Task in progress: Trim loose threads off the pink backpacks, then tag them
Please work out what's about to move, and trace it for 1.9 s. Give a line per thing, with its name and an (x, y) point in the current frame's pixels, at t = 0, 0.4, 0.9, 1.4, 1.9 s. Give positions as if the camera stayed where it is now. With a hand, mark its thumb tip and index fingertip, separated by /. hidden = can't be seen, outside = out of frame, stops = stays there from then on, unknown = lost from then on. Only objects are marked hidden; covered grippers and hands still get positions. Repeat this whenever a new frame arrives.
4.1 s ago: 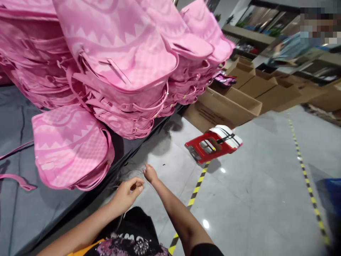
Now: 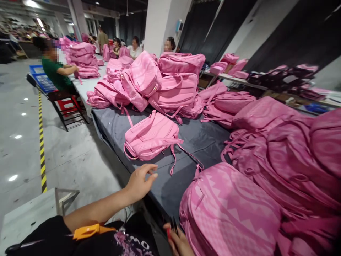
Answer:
pink patterned backpack: (152, 137) (156, 118) (153, 122) (153, 110) (152, 108)
red and black thread snips: (172, 229) (160, 145) (149, 125) (153, 119) (149, 116)
left hand: (154, 174)/(157, 167) (146, 135)/(146, 127) (143, 129)/(146, 123) (145, 112)/(143, 117) (145, 111)/(141, 116)
right hand: (165, 212)/(163, 214) (155, 144)/(153, 144) (146, 123)/(146, 123) (151, 119)/(152, 119) (149, 116)/(150, 114)

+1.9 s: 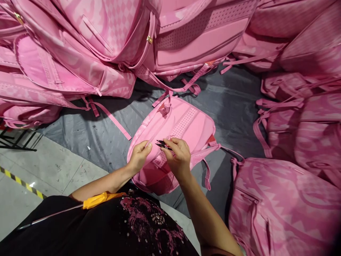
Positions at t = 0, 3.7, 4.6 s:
pink patterned backpack: (172, 139) (187, 185) (169, 157)
yellow air blow gun with hose: (97, 201) (147, 252) (186, 159)
left hand: (154, 142)/(147, 152) (213, 186)/(215, 175) (129, 161)/(141, 167)
right hand: (163, 146)/(162, 140) outside (180, 169)/(186, 165)

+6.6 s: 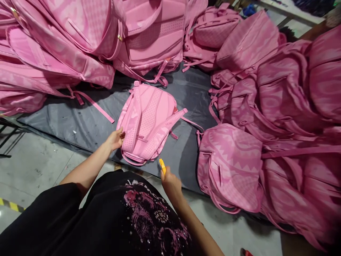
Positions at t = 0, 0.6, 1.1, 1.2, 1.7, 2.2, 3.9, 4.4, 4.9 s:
pink patterned backpack: (148, 122) (148, 119) (151, 119) (151, 117) (151, 119) hidden (185, 149) (196, 158) (183, 147)
yellow air blow gun with hose: (163, 166) (160, 162) (166, 185) (153, 181) (147, 179) (178, 194) (197, 200) (176, 190) (160, 182)
left hand: (122, 129)/(124, 132) (123, 125)/(134, 131) (127, 124)/(136, 128) (129, 123)/(138, 129) (143, 152)/(154, 145) unknown
right hand: (162, 172)/(165, 172) (160, 166)/(163, 167) (161, 185)/(162, 186) (152, 188)/(153, 187) (146, 184)/(147, 182) (175, 198)/(173, 189) (198, 202)/(185, 198) unknown

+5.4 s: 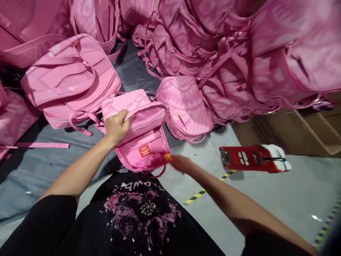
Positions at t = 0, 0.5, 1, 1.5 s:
pink patterned backpack: (136, 129) (142, 125) (143, 123) (139, 123)
yellow air blow gun with hose: (168, 157) (165, 153) (143, 149) hidden
left hand: (131, 115)/(130, 116) (142, 119)/(141, 120) (145, 118)/(142, 116) (141, 119)/(139, 117)
right hand: (164, 154)/(167, 159) (165, 147)/(161, 156) (143, 146)/(143, 155) unknown

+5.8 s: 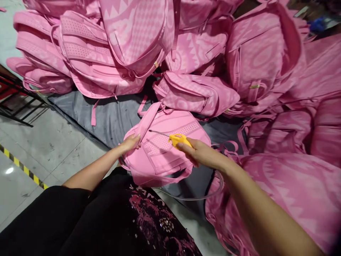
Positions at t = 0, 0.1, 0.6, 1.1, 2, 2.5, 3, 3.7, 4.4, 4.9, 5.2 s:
pink patterned backpack: (166, 146) (163, 145) (169, 143) (167, 146) (171, 147) (172, 147) (173, 149) (174, 149) (174, 148) (176, 151) (176, 153)
yellow air blow gun with hose: (180, 141) (195, 134) (225, 169) (255, 211) (163, 205) (160, 189) (160, 195) (136, 197) (135, 199) (147, 212) (147, 215)
left hand: (140, 134)/(143, 137) (145, 139)/(146, 134) (164, 183)/(176, 172) (154, 148)/(156, 153) (141, 134)/(141, 137) (146, 136)/(145, 142) (146, 135)/(151, 144) (153, 140)/(156, 149) (128, 173)/(138, 168) (127, 182)/(137, 176) (142, 182)/(158, 180)
right hand: (178, 139)/(179, 143) (189, 137)/(191, 140) (217, 175)/(214, 174) (251, 212)/(246, 225) (160, 209)/(160, 209) (154, 189)/(156, 191) (156, 198)/(158, 199) (132, 208)/(133, 209) (131, 205)/(133, 207) (142, 212)/(143, 217) (143, 219)/(145, 221)

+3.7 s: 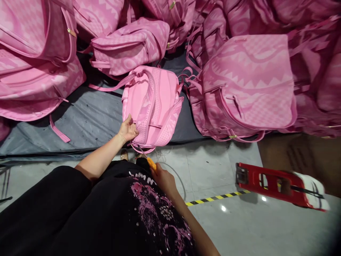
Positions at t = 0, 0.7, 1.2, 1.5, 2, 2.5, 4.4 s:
pink patterned backpack: (151, 107) (151, 107) (154, 108) (155, 109) (165, 115) (158, 120) (154, 92)
yellow air blow gun with hose: (152, 164) (152, 166) (166, 166) (168, 168) (186, 172) (181, 161) hidden
left hand: (131, 114)/(138, 118) (133, 155)/(138, 145) (137, 161)/(141, 151) (148, 151)/(157, 140) (164, 138)/(166, 134) (151, 160)/(151, 160) (155, 78)/(145, 85)
right hand: (154, 173)/(156, 173) (152, 172)/(155, 172) (163, 170)/(167, 172) (167, 173)/(170, 173) (186, 175)/(180, 171) (183, 163)/(177, 162) unknown

